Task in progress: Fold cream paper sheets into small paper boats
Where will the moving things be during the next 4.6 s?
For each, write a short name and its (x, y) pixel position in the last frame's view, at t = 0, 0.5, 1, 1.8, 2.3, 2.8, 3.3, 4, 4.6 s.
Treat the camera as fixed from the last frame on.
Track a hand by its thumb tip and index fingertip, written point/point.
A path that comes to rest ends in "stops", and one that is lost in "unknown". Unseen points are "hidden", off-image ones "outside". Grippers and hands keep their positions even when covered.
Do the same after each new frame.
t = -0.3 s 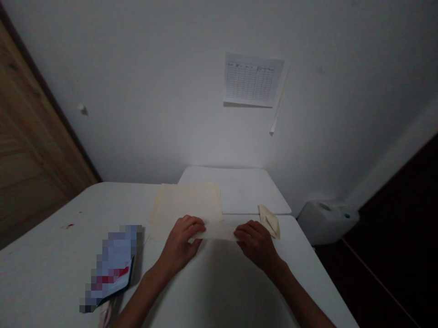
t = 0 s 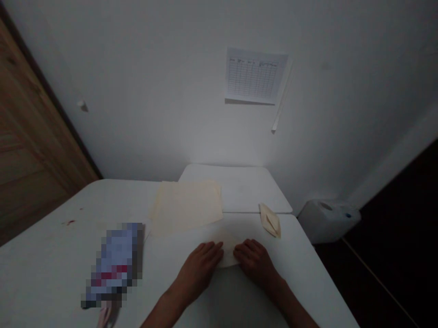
left hand: (208, 264)/(225, 254) (210, 270)/(224, 259) (200, 274)/(212, 264) (217, 254)/(215, 256) (218, 247)/(217, 251) stops
right hand: (238, 255)/(234, 257) (244, 263)/(235, 260) (251, 265)/(242, 261) (248, 250)/(246, 252) (246, 249)/(245, 237) (246, 247)/(245, 233) (247, 250)/(242, 243) (233, 272)/(225, 259) (250, 264)/(244, 255)

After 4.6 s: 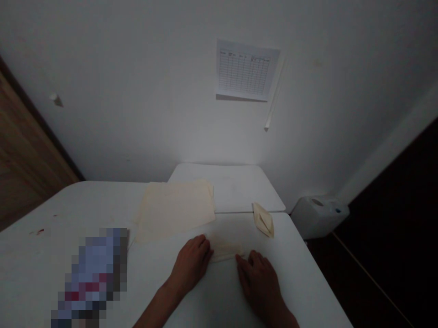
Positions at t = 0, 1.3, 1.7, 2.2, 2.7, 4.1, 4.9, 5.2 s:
partly folded cream paper sheet: (222, 249) (218, 249) (217, 250) (212, 252) (217, 251) (216, 250) (218, 250) (217, 254)
left hand: (210, 249)/(209, 252) (210, 276)/(223, 264) (204, 277)/(213, 262) (183, 284)/(188, 269) (206, 286)/(215, 259) (201, 263)/(200, 259) (202, 255)/(206, 251) (202, 258)/(205, 258)
right hand: (243, 267)/(237, 257) (230, 267)/(222, 260) (231, 268)/(222, 260) (231, 269)/(222, 260) (231, 268)/(222, 260) (232, 256)/(229, 243) (234, 248)/(234, 250) (232, 250)/(229, 253)

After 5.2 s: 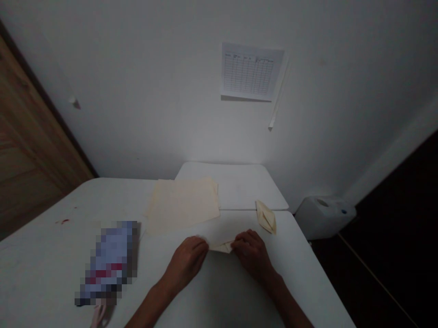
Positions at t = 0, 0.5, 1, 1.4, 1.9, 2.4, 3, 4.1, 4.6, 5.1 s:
partly folded cream paper sheet: (221, 247) (224, 249) (219, 246) (219, 245) (220, 240) (221, 237) stops
left hand: (207, 251)/(210, 251) (205, 246)/(208, 244) (202, 243)/(205, 237) (208, 266)/(215, 255) (208, 258)/(214, 260) (211, 253)/(212, 258) (201, 256)/(204, 260) (193, 271)/(203, 258) stops
right hand: (236, 244)/(232, 247) (237, 250)/(234, 255) (227, 253)/(230, 253) (228, 249)/(226, 252) (228, 249)/(224, 252) (225, 260)/(220, 261) (224, 264)/(215, 261) (224, 264)/(213, 259) (220, 264)/(209, 259) (221, 267)/(212, 262)

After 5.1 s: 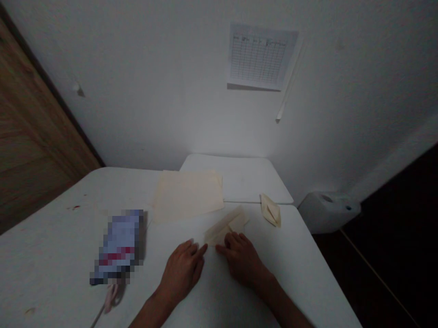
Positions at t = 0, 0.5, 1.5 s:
left hand: (200, 257)/(209, 247) (199, 257)/(209, 245) (226, 258)/(230, 248)
right hand: (225, 256)/(216, 251) (231, 256)/(220, 250) (240, 232)/(235, 220)

